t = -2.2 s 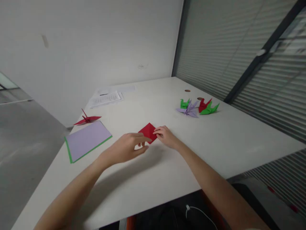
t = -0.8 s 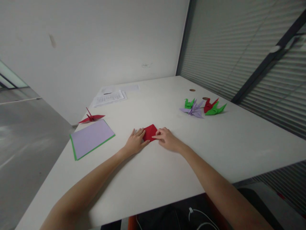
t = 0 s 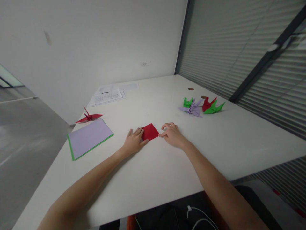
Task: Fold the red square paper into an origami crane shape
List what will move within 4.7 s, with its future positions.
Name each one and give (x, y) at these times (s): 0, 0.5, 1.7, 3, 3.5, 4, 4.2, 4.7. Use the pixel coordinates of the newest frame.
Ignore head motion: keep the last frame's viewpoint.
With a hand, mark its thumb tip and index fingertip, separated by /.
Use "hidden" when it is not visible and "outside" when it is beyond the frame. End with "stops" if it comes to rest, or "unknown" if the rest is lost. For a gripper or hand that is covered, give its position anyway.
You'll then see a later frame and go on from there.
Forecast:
left hand: (148, 140)/(145, 130) (148, 140)/(147, 132) (148, 141)/(149, 138) (146, 138)/(145, 132) (146, 138)/(148, 136) (148, 142)/(147, 142) (147, 142)/(146, 141) (145, 138)/(147, 137)
right hand: (163, 134)/(158, 138) (162, 135)/(155, 138) (165, 133)/(161, 135) (157, 138)/(149, 138) (163, 135)/(157, 138) (157, 139)/(150, 140) (164, 134)/(157, 137) (165, 134)/(159, 138)

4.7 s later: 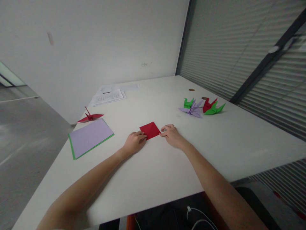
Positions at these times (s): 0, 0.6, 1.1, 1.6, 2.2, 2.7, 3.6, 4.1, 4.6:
folded red paper square: (150, 130) (150, 131) (151, 131) (150, 135) (151, 134) (152, 137) (157, 127) (151, 136) (150, 137)
left hand: (145, 139)/(147, 138) (145, 139)/(146, 133) (147, 140)/(147, 134) (150, 146)/(152, 141) (150, 144)/(150, 140) (150, 146)/(151, 140) (143, 131)/(140, 125) (152, 149)/(152, 136) (152, 146)/(151, 142)
right hand: (165, 135)/(159, 138) (165, 134)/(159, 138) (164, 132)/(159, 133) (158, 135)/(155, 137) (160, 138)/(151, 138) (157, 141)/(151, 139) (161, 129)/(158, 128) (157, 145)/(151, 140) (155, 145)/(153, 143)

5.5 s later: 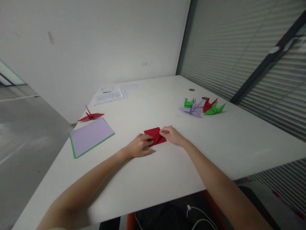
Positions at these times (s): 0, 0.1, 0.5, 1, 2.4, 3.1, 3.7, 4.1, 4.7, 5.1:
left hand: (154, 152)/(155, 145) (154, 152)/(156, 145) (152, 153)/(155, 149) (151, 152)/(154, 151) (151, 150)/(156, 146) (151, 151)/(155, 148) (146, 145)/(156, 140) (148, 146)/(156, 148) stops

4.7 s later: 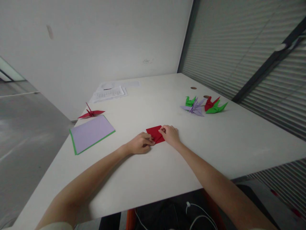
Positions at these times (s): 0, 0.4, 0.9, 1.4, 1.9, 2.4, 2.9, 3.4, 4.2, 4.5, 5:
left hand: (149, 145)/(155, 147) (148, 145)/(155, 147) (147, 142)/(158, 136) (151, 144)/(156, 146) (151, 144)/(156, 146) (149, 142)/(158, 142) (154, 143)/(158, 146) (151, 145)/(157, 147) stops

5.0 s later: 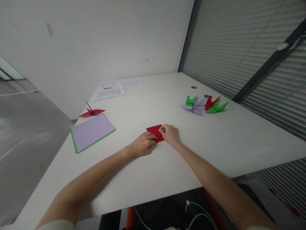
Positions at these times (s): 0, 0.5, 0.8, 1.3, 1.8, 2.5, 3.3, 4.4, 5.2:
left hand: (152, 145)/(156, 146) (155, 147)/(161, 140) stops

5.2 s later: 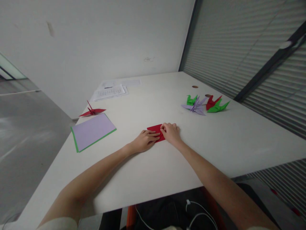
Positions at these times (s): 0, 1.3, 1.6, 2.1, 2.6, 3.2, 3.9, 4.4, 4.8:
left hand: (156, 141)/(161, 139) (155, 142)/(161, 139) (155, 142)/(161, 140) (155, 142)/(159, 141) (164, 151)/(157, 143) (160, 148)/(156, 143) (160, 149)/(156, 140) (159, 149)/(157, 141) (158, 148)/(155, 141)
right hand: (162, 129)/(162, 129) (160, 133)/(165, 129) (164, 132)/(169, 127) (167, 131)/(161, 134) (160, 130)/(160, 127) (161, 131)/(159, 127) (162, 133)/(157, 134) (162, 134)/(155, 133) (160, 132)/(158, 130)

